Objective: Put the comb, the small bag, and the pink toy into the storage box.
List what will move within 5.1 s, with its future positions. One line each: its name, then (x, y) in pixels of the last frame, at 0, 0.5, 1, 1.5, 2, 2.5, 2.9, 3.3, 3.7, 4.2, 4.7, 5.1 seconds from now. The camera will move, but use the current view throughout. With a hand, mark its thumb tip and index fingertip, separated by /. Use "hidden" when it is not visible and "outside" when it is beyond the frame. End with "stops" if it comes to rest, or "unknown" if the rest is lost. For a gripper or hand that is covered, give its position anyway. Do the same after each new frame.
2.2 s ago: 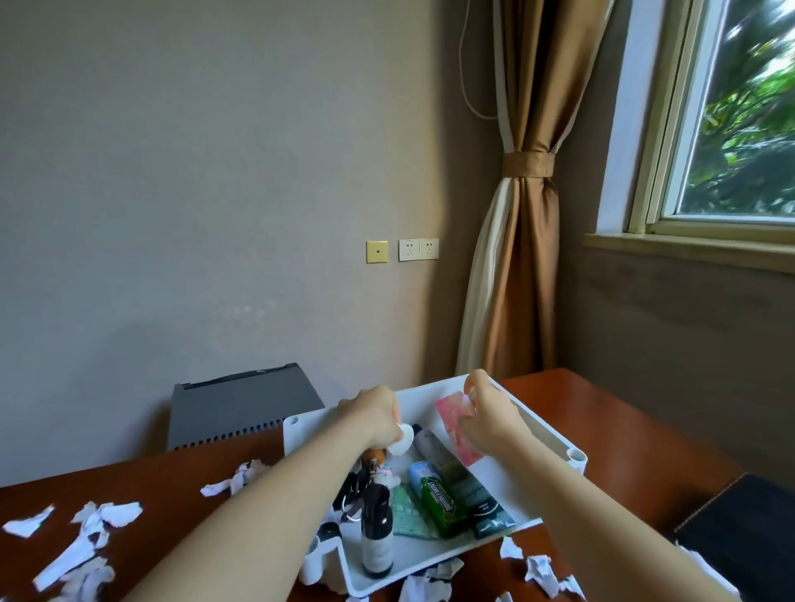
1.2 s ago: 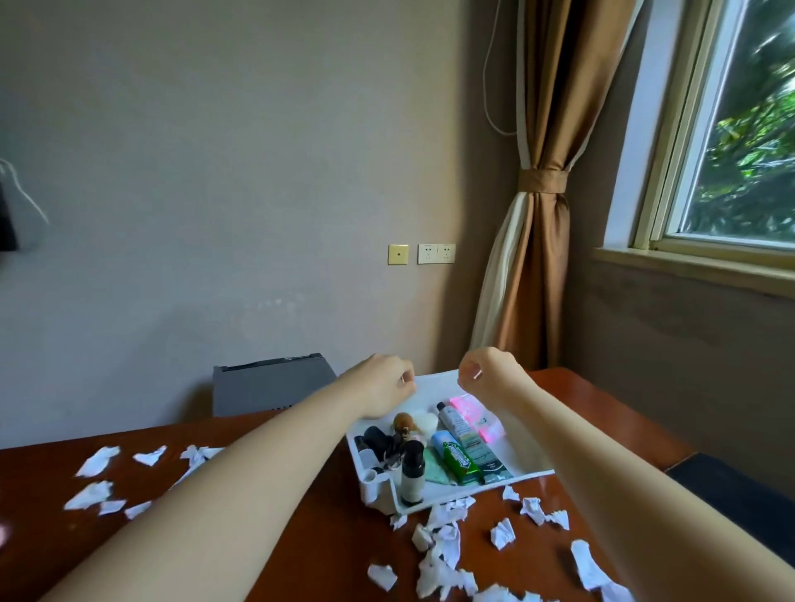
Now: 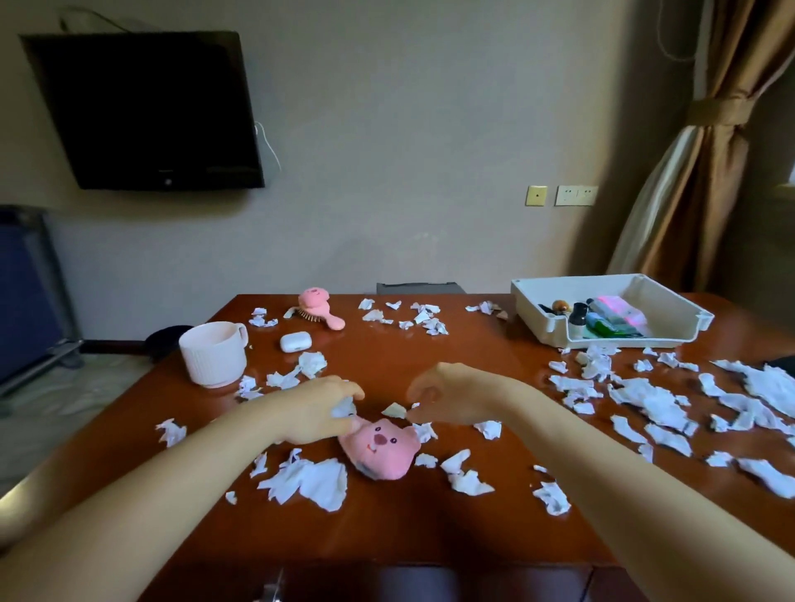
pink plush toy pouch: (380, 448) (375, 439) (369, 365) (372, 361) (368, 356) (429, 309) (554, 276) (650, 267) (660, 283) (646, 316) (650, 322) (654, 317)
white earbud case: (296, 341) (296, 341) (296, 341) (300, 339) (307, 337) (378, 313) (502, 294) (588, 275) (608, 274) (596, 309) (595, 319) (595, 321)
left hand: (358, 411)/(363, 392) (340, 436)/(349, 406) (311, 365)/(316, 342) (305, 342)/(296, 319) (313, 339)/(304, 322) (392, 322)/(386, 301) (515, 304)/(506, 289) (599, 286)/(584, 272) (611, 284)/(597, 276) (582, 312)/(586, 310) (591, 325)/(584, 313) (608, 325)/(601, 314)
right hand: (403, 411)/(402, 400) (375, 438)/(367, 415) (368, 367)/(370, 351) (373, 363)/(378, 350) (369, 348)/(375, 349) (427, 304)/(435, 309) (562, 273)/(557, 273) (648, 257)/(654, 256) (660, 278)/(666, 279) (644, 297)/(651, 306) (663, 311)/(657, 311) (660, 305)/(658, 301)

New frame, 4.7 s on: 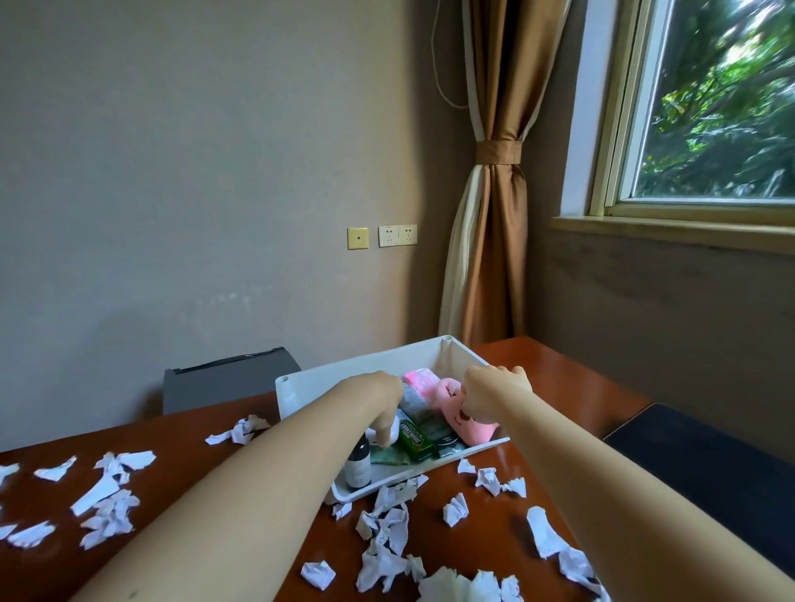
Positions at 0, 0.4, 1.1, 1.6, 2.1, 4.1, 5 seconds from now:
left hand: (387, 439)/(381, 413) (405, 441)/(400, 415) (318, 559)/(307, 521) outside outside outside outside
right hand: (474, 395)/(469, 390) (465, 395)/(464, 383) (410, 516)/(408, 486) outside/(470, 593) outside/(455, 587) outside/(54, 568) outside

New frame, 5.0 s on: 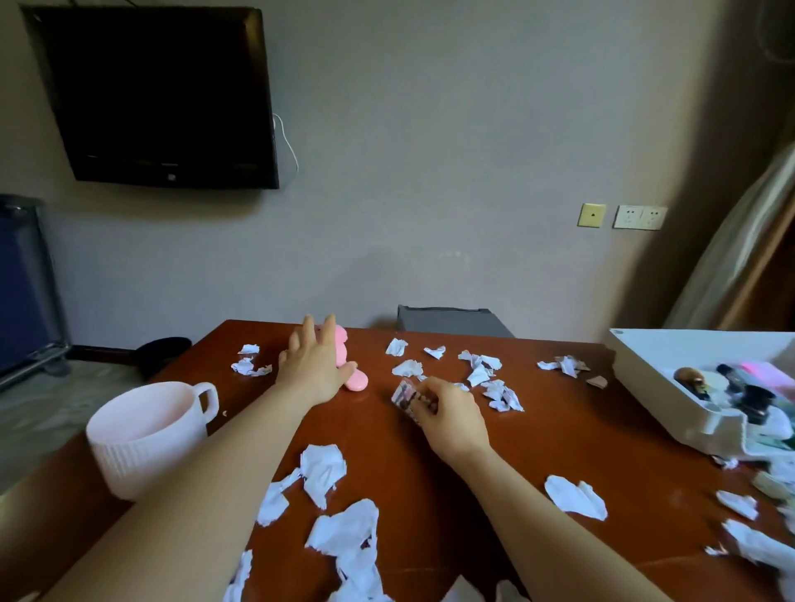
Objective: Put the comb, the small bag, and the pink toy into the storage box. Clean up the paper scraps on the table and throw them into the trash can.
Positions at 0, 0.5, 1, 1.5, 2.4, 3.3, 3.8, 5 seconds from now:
pink hairbrush: (344, 357) (355, 360) (393, 380) (615, 407) outside (705, 365) (701, 365) (684, 364)
small clear striped pack: (409, 397) (416, 396) (447, 390) (662, 377) outside (731, 386) (736, 388) hidden
left hand: (353, 359)/(330, 311) (349, 345)/(344, 328) (392, 364)/(391, 337) (604, 380)/(589, 336) outside/(776, 252) (693, 349)/(691, 328) (688, 349)/(675, 333) outside
right hand: (417, 396)/(412, 393) (422, 394)/(419, 383) (464, 394)/(454, 368) (683, 366)/(648, 335) outside (749, 383)/(729, 363) (749, 380)/(740, 362) outside

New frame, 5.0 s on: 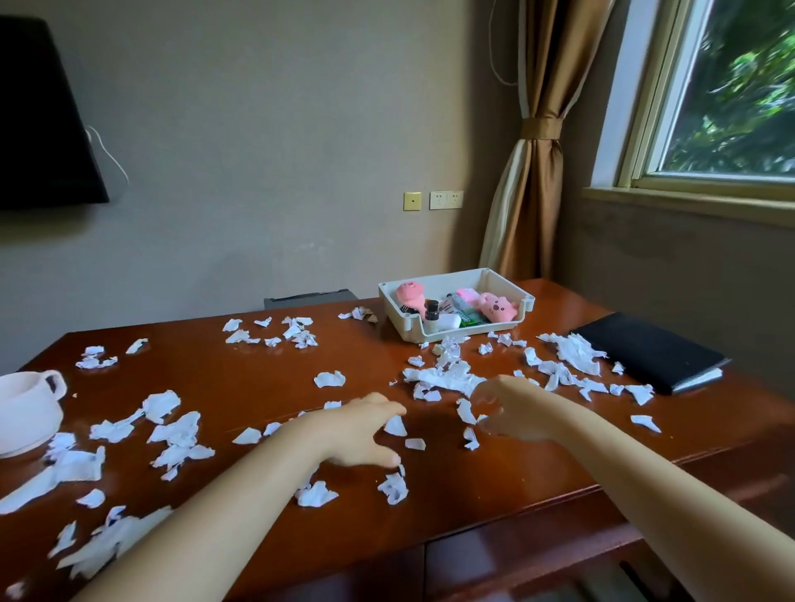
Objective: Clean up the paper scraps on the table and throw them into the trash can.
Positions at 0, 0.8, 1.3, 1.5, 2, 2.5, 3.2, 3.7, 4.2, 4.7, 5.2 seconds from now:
bunch of white paper scraps: (445, 379) (442, 387) (438, 393) (435, 390) (428, 391) (425, 388) (507, 350) (711, 471) outside outside outside
left hand: (396, 453)/(406, 401) (428, 410)/(431, 369) (426, 393)/(433, 379) (424, 393)/(426, 371) (423, 390)/(424, 390) (414, 383)/(402, 388) (498, 361)/(476, 375) (716, 485)/(682, 501) outside outside outside
right hand: (475, 420)/(467, 397) (457, 410)/(455, 373) (455, 396)/(450, 385) (452, 395)/(452, 377) (445, 399)/(445, 385) (451, 390)/(451, 386) (554, 343)/(552, 338) (785, 486)/(776, 481) outside outside outside

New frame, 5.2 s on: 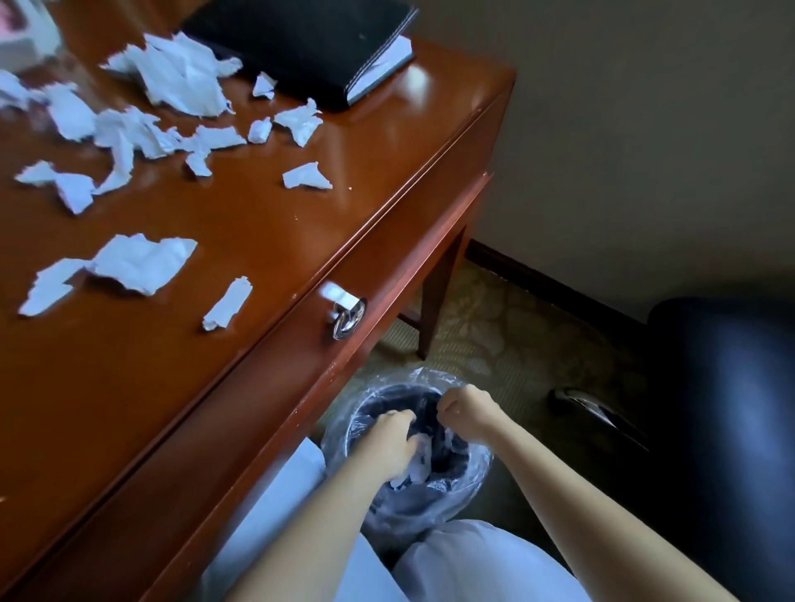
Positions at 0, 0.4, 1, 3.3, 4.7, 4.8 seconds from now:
handful of white paper scraps: (142, 262) (142, 262) hidden (56, 158) (404, 262) (452, 317)
small wad of white paper scraps: hidden hidden hidden (148, 143) (481, 261) (495, 303)
left hand: (419, 430)/(414, 411) (426, 432)/(420, 419) (245, 275)/(158, 188) (72, 143)/(87, 137) (414, 236)/(418, 296) (457, 294)/(453, 349)
right hand: (447, 412)/(442, 418) (441, 370)/(425, 370) (285, 244)/(272, 195) (139, 134)/(146, 143) (488, 264)/(519, 290) (499, 303)/(525, 334)

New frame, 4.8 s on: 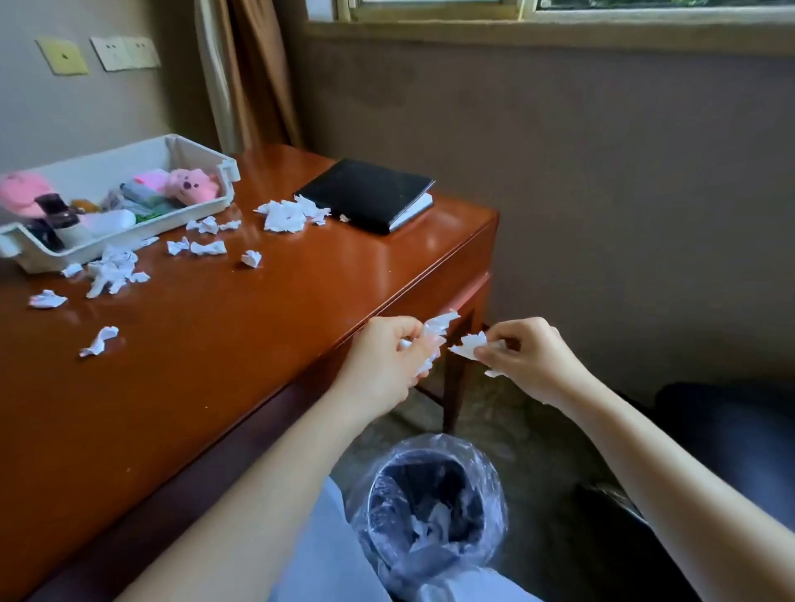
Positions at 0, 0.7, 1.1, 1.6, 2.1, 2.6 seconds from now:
handful of white paper scraps: (432, 338) (424, 465) (421, 476) (424, 526) (424, 526) hidden
small wad of white paper scraps: (473, 348) (451, 468) (440, 488) hidden hidden hidden
left hand: (440, 331)/(434, 358) (424, 466)/(412, 470) (422, 470)/(421, 476) (429, 453)/(432, 465) (418, 389)/(425, 385) (190, 324)/(201, 287)
right hand: (476, 347)/(493, 368) (459, 473)/(466, 477) (445, 482)/(443, 491) (462, 457)/(457, 465) (425, 356)/(416, 358) (294, 301)/(295, 294)

